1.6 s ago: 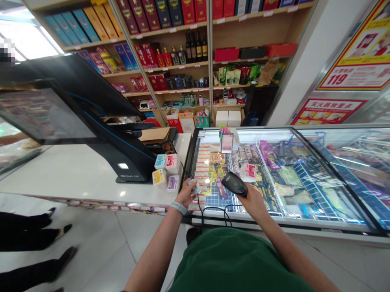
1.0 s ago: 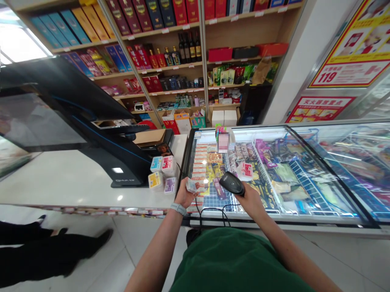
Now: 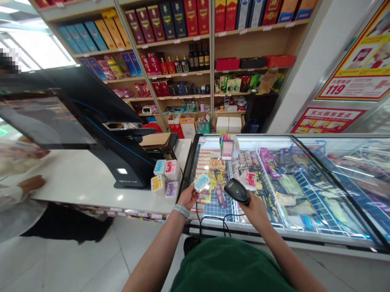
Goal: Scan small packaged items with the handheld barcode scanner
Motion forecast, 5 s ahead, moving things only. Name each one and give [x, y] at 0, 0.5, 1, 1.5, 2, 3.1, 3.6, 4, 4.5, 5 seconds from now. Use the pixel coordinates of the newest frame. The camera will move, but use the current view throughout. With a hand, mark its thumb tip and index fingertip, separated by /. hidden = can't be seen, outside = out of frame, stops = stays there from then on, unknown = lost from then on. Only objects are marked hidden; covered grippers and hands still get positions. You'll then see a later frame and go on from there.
small clear box with blue label: [202, 182] [202, 178] [203, 174] [204, 171] stops
left hand: [194, 183]/[196, 186] [200, 183]/[198, 182] [201, 181]/[199, 176] [202, 178]/[199, 173] stops

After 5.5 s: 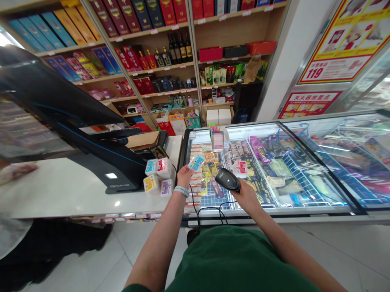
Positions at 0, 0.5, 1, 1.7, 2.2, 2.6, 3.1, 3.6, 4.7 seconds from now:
black handheld barcode scanner: [227, 180] [227, 180] [230, 181] [244, 183] [246, 184] [246, 183] [242, 182] [233, 182] [227, 182]
small clear box with blue label: [196, 163] [197, 163] [206, 166] [238, 166] [241, 166] stops
left hand: [195, 169]/[192, 166] [196, 169]/[193, 167] [206, 172]/[202, 170] [234, 169]/[230, 169] unknown
right hand: [233, 190]/[232, 185] [233, 189]/[232, 184] [235, 190]/[233, 183] [248, 194]/[246, 187] [251, 194]/[249, 187] [250, 193]/[249, 186] [247, 192]/[246, 187] [238, 190]/[236, 184] [232, 190]/[230, 183]

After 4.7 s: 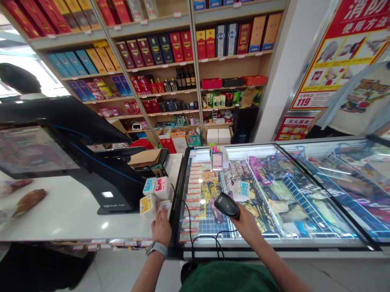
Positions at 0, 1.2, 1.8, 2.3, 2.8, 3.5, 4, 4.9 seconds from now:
small clear box with purple label: [165, 208] [188, 201] [197, 201] [196, 201] [196, 193] [197, 185] [197, 183] [197, 182]
left hand: [163, 222]/[166, 207] [188, 198]/[188, 198] [198, 203]/[195, 200] [197, 202]/[195, 197] [199, 201]/[196, 195] [192, 193]/[192, 184] [192, 190]/[194, 181] [190, 188]/[193, 180]

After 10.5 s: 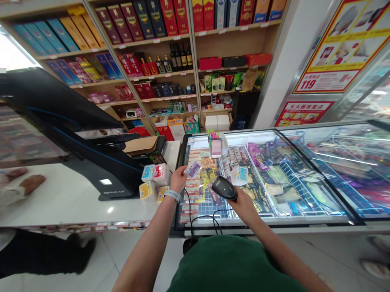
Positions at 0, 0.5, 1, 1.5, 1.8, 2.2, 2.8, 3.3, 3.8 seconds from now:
black handheld barcode scanner: [224, 189] [227, 189] [232, 189] [240, 189] [240, 190] [239, 190] [236, 189] [232, 188] [228, 190]
small clear box with purple label: [193, 170] [206, 173] [224, 173] [240, 172] stops
left hand: [187, 175]/[189, 167] [204, 179]/[201, 176] [224, 182]/[220, 179] [237, 181]/[234, 176] [238, 181]/[234, 175] [236, 181]/[233, 176] [229, 179]/[228, 177] [211, 183]/[212, 180] [200, 187]/[199, 183]
right hand: [230, 198]/[228, 191] [232, 199]/[230, 190] [237, 199]/[236, 192] [243, 199]/[243, 191] [244, 199]/[243, 192] [242, 199]/[242, 192] [240, 199]/[239, 191] [238, 199]/[236, 192] [233, 199]/[231, 191]

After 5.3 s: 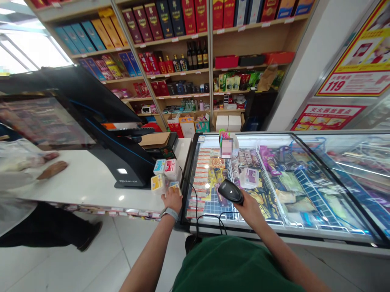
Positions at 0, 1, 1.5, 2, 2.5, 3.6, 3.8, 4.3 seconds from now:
black handheld barcode scanner: [230, 192] [227, 194] [228, 196] [227, 191] [223, 185] [221, 193] stops
small clear box with yellow label: [173, 192] [176, 195] [183, 189] [188, 173] [189, 166] [190, 169] stops
left hand: [180, 196]/[178, 190] [174, 190]/[174, 187] [179, 188]/[177, 189] [188, 179]/[185, 176] [188, 172]/[185, 169] stops
right hand: [236, 201]/[234, 194] [235, 205]/[232, 199] [235, 206]/[232, 198] [229, 200]/[230, 193] [224, 195]/[225, 187] [224, 204]/[225, 199] stops

